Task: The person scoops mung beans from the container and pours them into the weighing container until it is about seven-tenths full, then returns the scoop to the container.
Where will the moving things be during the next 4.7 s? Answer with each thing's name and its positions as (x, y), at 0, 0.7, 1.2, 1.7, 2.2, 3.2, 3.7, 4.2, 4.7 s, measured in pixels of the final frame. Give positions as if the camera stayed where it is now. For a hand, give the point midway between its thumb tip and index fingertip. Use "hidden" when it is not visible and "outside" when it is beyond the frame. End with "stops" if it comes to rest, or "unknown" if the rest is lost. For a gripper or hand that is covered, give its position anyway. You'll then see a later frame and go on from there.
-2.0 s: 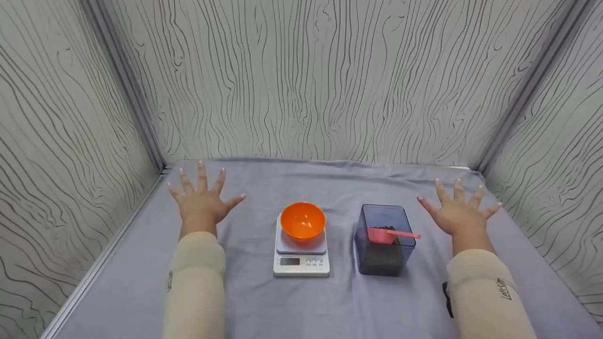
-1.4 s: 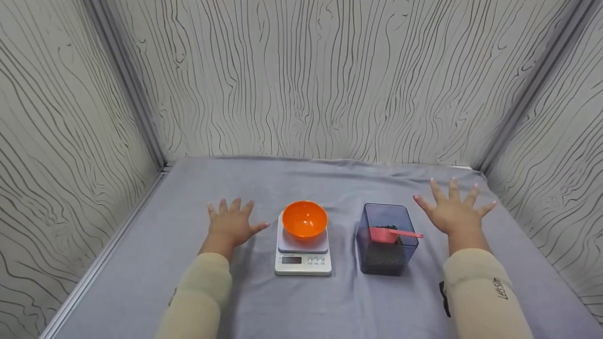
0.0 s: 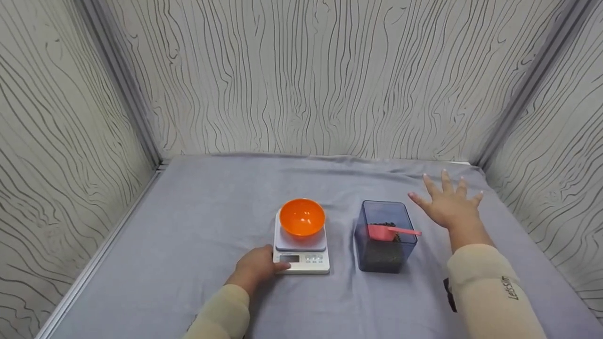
right hand: (424, 192) (393, 211) (402, 242) (407, 226) (403, 225) (391, 240) (401, 239) (407, 236) (413, 238)

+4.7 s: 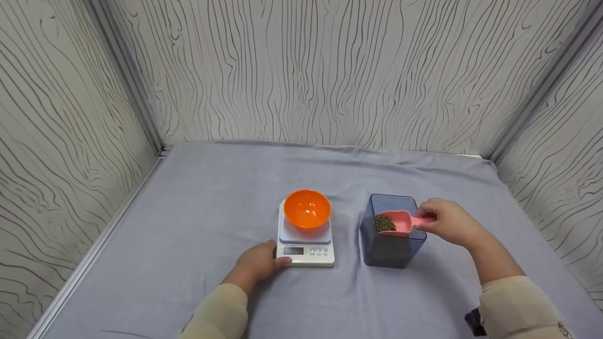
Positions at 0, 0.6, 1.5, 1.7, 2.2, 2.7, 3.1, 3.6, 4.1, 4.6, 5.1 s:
pink plastic scoop: (398, 223) (403, 219) (394, 204) (378, 199) (336, 199) (326, 209) (324, 208) (324, 202) (328, 198) (335, 195) (381, 197)
right hand: (422, 234) (429, 233) (417, 219) (403, 214) (364, 213) (350, 220) (348, 217) (349, 205) (352, 206) (362, 210) (408, 212)

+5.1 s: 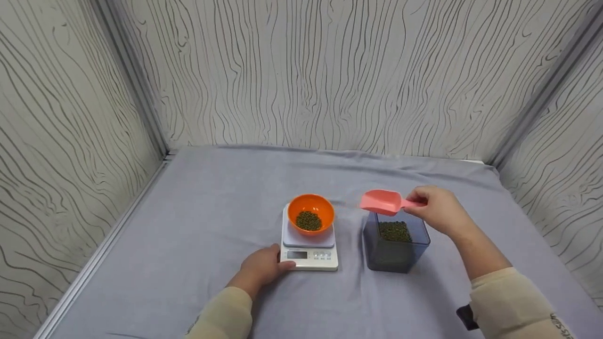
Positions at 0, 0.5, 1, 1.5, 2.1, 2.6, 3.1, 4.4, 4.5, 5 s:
pink plastic scoop: (384, 202) (412, 213) (409, 222) (402, 233) (396, 235) (392, 237) (392, 236) (401, 230) (402, 229) (407, 228)
right hand: (412, 216) (439, 223) (431, 224) (421, 231) (415, 236) (402, 243) (405, 243) (424, 240) (425, 241) (433, 240)

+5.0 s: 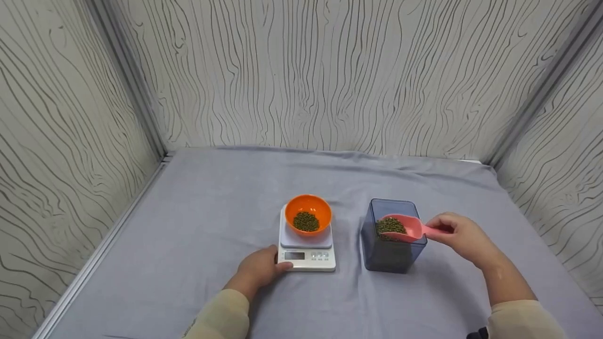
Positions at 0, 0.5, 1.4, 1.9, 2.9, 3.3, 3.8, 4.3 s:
pink plastic scoop: (404, 228) (407, 224) (392, 210) (352, 205) (326, 206) stops
right hand: (430, 240) (430, 240) (416, 225) (378, 220) (351, 213) (350, 210) (353, 213) (354, 217)

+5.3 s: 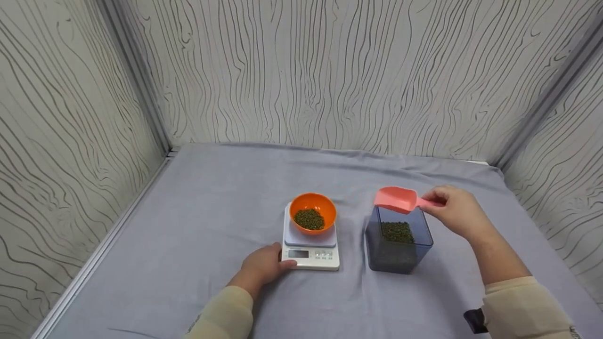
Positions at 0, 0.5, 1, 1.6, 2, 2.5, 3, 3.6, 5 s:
pink plastic scoop: (399, 200) (406, 211) (403, 224) (403, 232) (400, 231) (396, 231) (393, 232) (395, 230) (406, 228)
right hand: (427, 213) (434, 222) (428, 229) (424, 232) (419, 234) (413, 238) (406, 241) (409, 236) (433, 237)

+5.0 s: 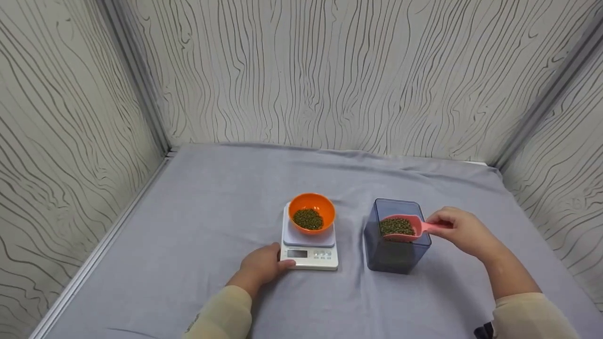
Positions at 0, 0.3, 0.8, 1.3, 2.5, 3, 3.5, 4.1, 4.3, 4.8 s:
pink plastic scoop: (404, 228) (408, 226) (405, 221) (406, 216) (347, 206) (338, 209) (338, 210) (342, 208) stops
right hand: (431, 237) (437, 237) (432, 235) (431, 233) (374, 219) (362, 222) (362, 221) (365, 219) stops

